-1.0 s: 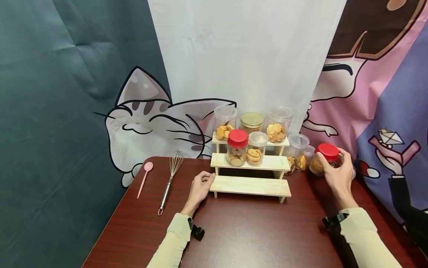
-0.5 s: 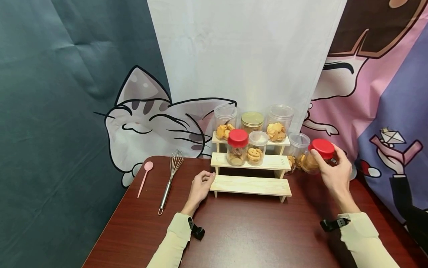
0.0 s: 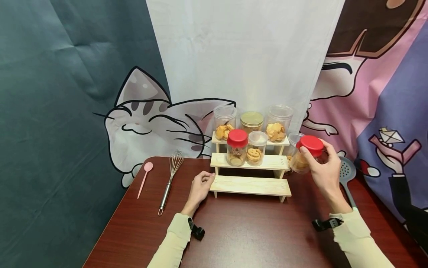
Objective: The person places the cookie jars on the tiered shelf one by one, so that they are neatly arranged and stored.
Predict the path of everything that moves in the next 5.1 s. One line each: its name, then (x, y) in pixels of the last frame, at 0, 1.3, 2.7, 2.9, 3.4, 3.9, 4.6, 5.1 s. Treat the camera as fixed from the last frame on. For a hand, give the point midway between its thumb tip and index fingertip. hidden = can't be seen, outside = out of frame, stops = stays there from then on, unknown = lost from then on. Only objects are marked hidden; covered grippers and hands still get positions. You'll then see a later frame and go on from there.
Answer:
red-lidded cookie jar: (306, 154) (276, 149) stops
tall clear jar of smiley cookies: (292, 149) (292, 149) (292, 149) (292, 149) (292, 149) (294, 152) (295, 154) (299, 159)
right hand: (311, 145) (279, 140) (279, 146) (286, 148) (310, 142) (303, 143) (301, 145) (306, 149)

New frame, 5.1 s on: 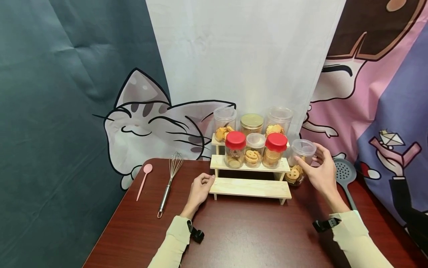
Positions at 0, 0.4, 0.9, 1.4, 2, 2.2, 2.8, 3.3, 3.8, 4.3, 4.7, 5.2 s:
tall clear jar of smiley cookies: (300, 162) (305, 163) (298, 167) (268, 171) (249, 170) stops
small clear cookie jar: (307, 159) (307, 159) (307, 159) (307, 159) (307, 159) (307, 159) (307, 159) (307, 159) (307, 159) (308, 158) (306, 162) (306, 169)
right hand: (306, 151) (313, 151) (306, 152) (276, 161) (255, 160) (254, 161) (258, 169) (302, 151) (314, 154) (309, 153) (307, 157) (305, 164)

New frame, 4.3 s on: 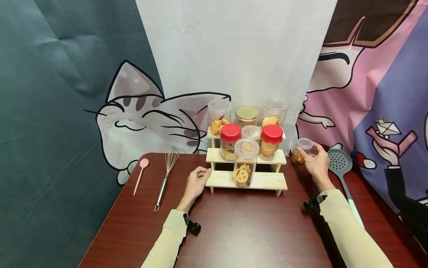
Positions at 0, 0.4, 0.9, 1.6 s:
small clear cookie jar: (302, 151) (299, 156) (297, 164) (271, 172)
right hand: (306, 145) (303, 149) (301, 157) (274, 167)

